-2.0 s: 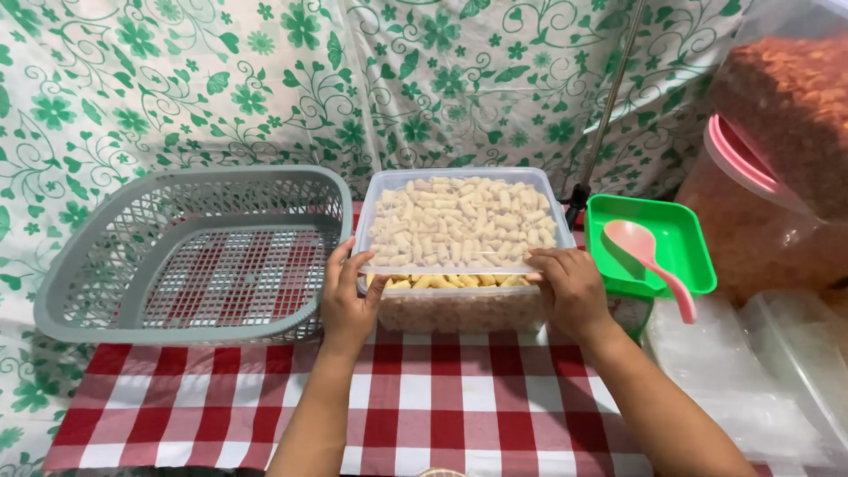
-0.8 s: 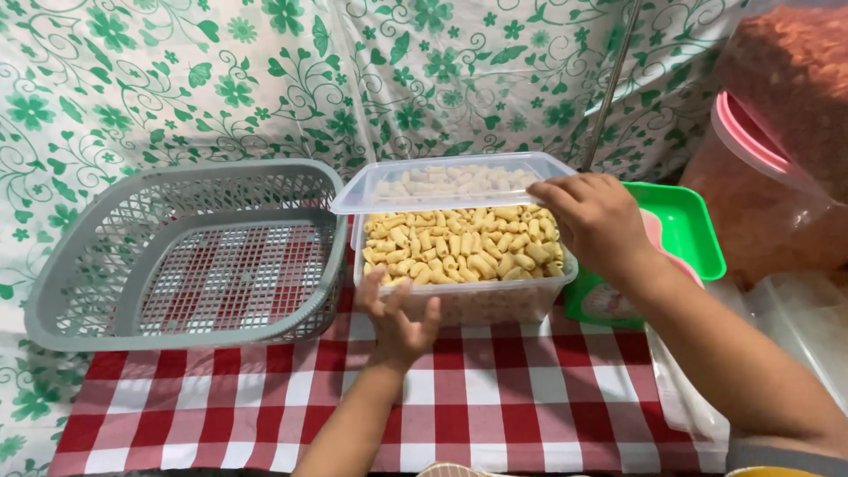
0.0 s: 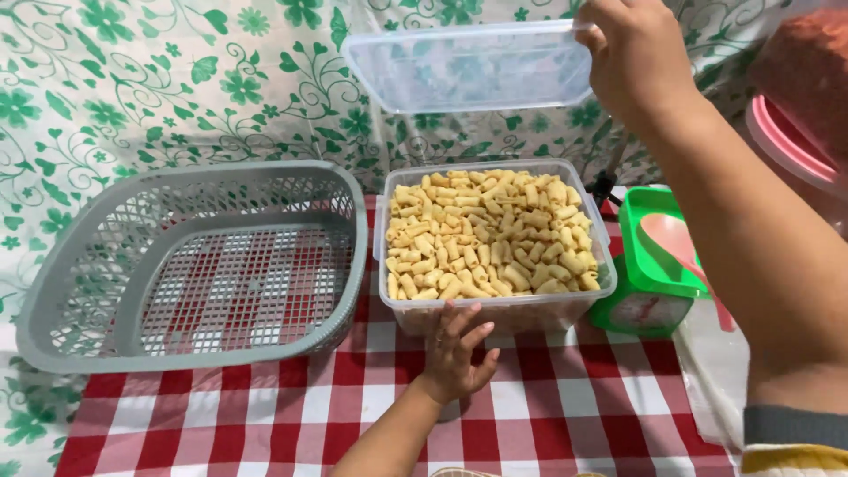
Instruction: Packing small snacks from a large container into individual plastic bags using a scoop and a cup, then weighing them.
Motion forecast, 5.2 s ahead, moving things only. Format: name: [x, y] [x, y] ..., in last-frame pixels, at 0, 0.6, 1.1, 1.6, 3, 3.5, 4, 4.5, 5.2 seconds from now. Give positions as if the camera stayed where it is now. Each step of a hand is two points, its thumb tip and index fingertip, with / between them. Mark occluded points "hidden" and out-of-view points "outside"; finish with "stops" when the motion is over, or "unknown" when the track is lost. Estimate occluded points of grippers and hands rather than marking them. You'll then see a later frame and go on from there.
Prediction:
clear plastic container lid: [474, 66] [483, 136] [490, 142] stops
clear plastic bag: hidden hidden hidden hidden hidden [571, 301] [528, 324] [469, 347] [523, 347]
clear plastic bag: hidden hidden hidden hidden hidden [616, 315] [621, 350] [818, 347] hidden
left hand: [496, 349]/[491, 327] [494, 345]/[491, 324] [491, 346]/[488, 326] [496, 347]/[494, 331] [534, 378]/[538, 367] [539, 405]/[518, 348] [481, 366]/[476, 363] [431, 377]/[422, 376] [460, 334]/[435, 321]
right hand: [588, 29]/[586, 28] [547, 115]/[542, 106] [544, 70]/[546, 32] unknown

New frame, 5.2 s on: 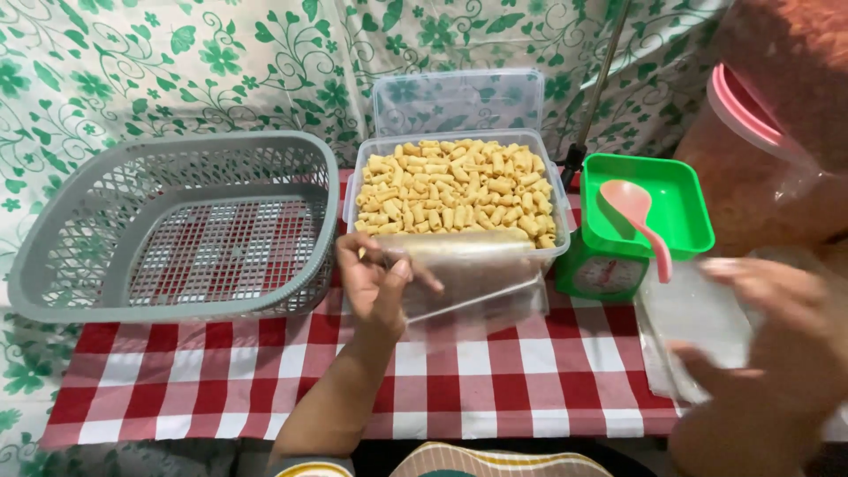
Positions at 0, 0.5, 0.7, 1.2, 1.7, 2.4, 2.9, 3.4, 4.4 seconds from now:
clear plastic bag: [464, 278] [438, 207] [444, 207] [456, 181] [447, 180] [446, 182] [442, 191] [448, 184] [458, 186]
left hand: [406, 266]/[381, 253] [521, 278]/[454, 208] [516, 277]/[484, 236] [506, 292]/[493, 237] [514, 297]/[480, 247] [507, 300]/[479, 250] [509, 311]/[471, 257] [511, 300]/[474, 251] [507, 296]/[491, 245]
right hand: [663, 342]/[729, 276] [501, 271]/[494, 230] [498, 283]/[491, 231] [494, 286]/[487, 225] [498, 293]/[479, 240] [504, 291]/[485, 242] [505, 298]/[478, 246] [508, 287]/[482, 238] [500, 297]/[497, 229]

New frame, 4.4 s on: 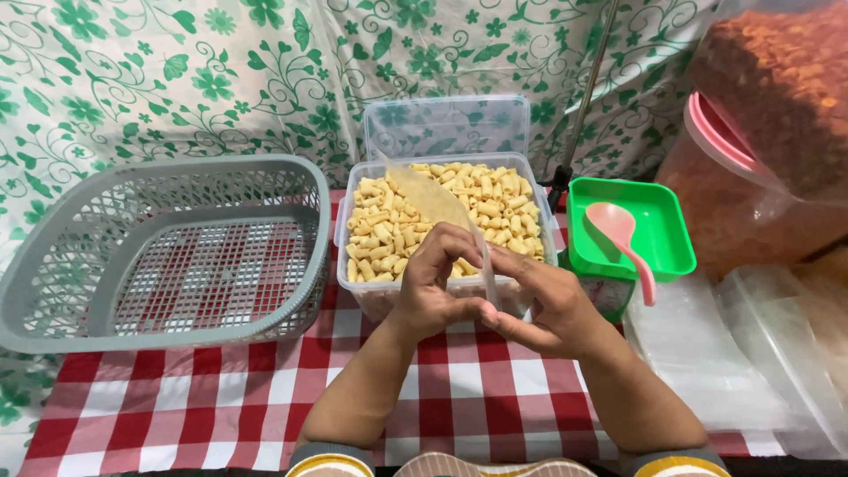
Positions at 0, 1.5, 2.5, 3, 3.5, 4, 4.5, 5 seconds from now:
clear plastic bag: [443, 209] [433, 245] [429, 238] [455, 228] [443, 231] [458, 243] [455, 229] [485, 263]
left hand: [491, 316]/[476, 266] [490, 282]/[478, 284] [520, 293]/[547, 283] [507, 270]/[514, 228] [510, 265]/[521, 240] [550, 299]/[572, 295] [526, 293]/[552, 269] [463, 279]/[468, 205]
right hand: [485, 317]/[481, 251] [514, 249]/[494, 229] [485, 260]/[494, 253] [524, 243]/[538, 227] [504, 265]/[510, 261] [489, 275]/[458, 249] [485, 285]/[468, 241] [504, 307]/[497, 230]

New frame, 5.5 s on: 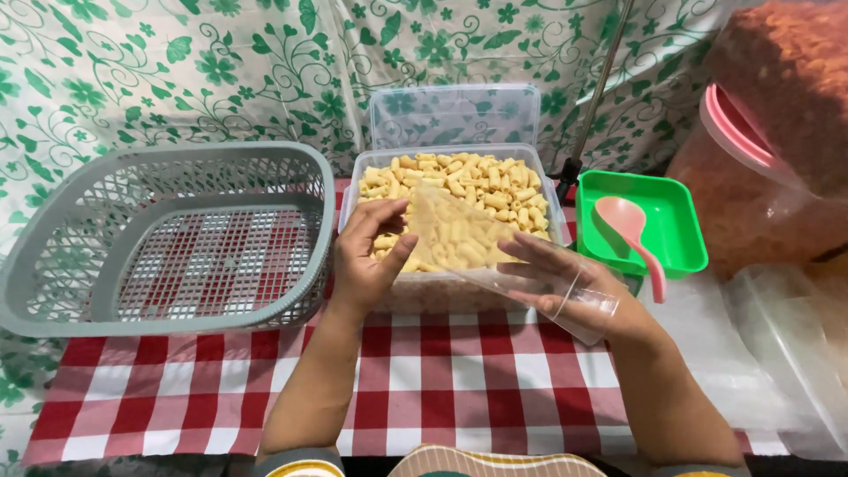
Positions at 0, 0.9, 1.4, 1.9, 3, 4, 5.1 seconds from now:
clear plastic bag: [493, 262] [495, 271] [499, 274] [504, 280] [497, 278] [493, 286] [487, 287]
left hand: [417, 239]/[402, 198] [407, 236]/[405, 227] [425, 239]/[418, 234] [406, 243]/[413, 255] [394, 274]/[391, 272] [385, 275]/[389, 251] [373, 259]/[380, 267]
right hand: [534, 308]/[518, 237] [539, 313]/[519, 242] [536, 317]/[516, 245] [541, 329]/[512, 254] [535, 325]/[505, 249] [528, 334]/[499, 259] [521, 338]/[496, 263]

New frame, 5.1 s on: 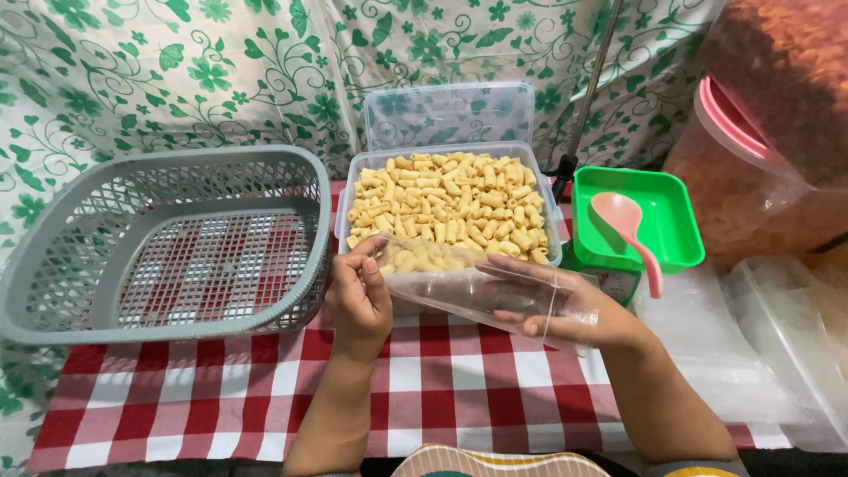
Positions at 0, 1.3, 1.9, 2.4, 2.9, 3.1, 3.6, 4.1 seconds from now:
clear plastic bag: [484, 285] [484, 287] [485, 287] [455, 274] [441, 280] [429, 299] [388, 329] [380, 333]
left hand: [368, 260]/[376, 268] [383, 287]/[382, 284] [383, 285]/[375, 280] [509, 310]/[532, 284] [502, 300]/[501, 267] [483, 340]/[425, 263] [408, 383]/[370, 279] [399, 361]/[366, 276]
right hand: [519, 336]/[492, 261] [526, 335]/[496, 258] [526, 332]/[497, 256] [499, 326]/[482, 255] [534, 340]/[501, 310] [652, 283]/[652, 241] [645, 258]/[659, 221] [677, 235]/[677, 214]

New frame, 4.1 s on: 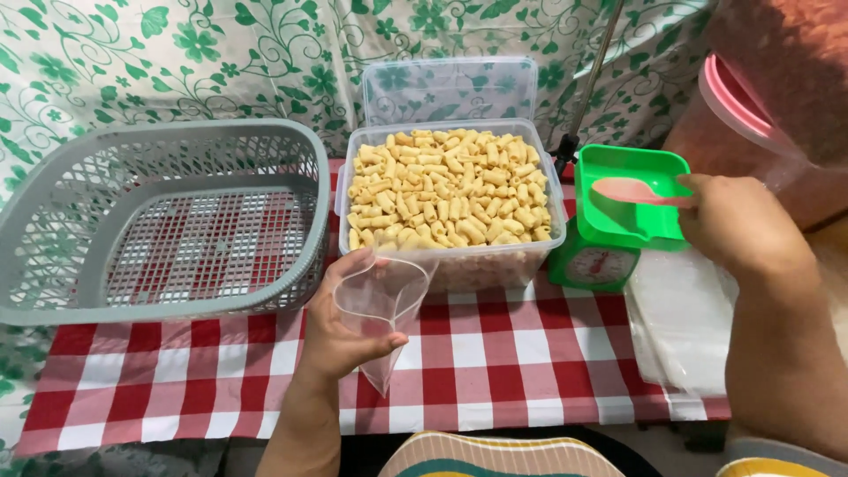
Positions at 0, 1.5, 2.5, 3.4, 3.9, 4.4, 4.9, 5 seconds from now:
clear plastic bag: [384, 311] [385, 307] [421, 149] [406, 157] [386, 161] [390, 159] [394, 158] [398, 158]
pink plastic scoop: [641, 195] [539, 206] [581, 73] [582, 74] [528, 196] [522, 201] [535, 165] [549, 139]
left hand: [404, 339]/[369, 253] [406, 320]/[379, 243] [466, 161]/[411, 74] [442, 143]/[391, 72] [416, 161]/[365, 90] [417, 163]/[365, 92] [428, 160]/[371, 84] [435, 159]/[376, 80]
right hand: [679, 215]/[679, 195] [583, 226]/[575, 214] [666, 73]/[656, 54] [651, 67]/[630, 62] [574, 200]/[560, 195] [563, 218]/[554, 209] [596, 187]/[590, 176] [621, 164]/[613, 148]

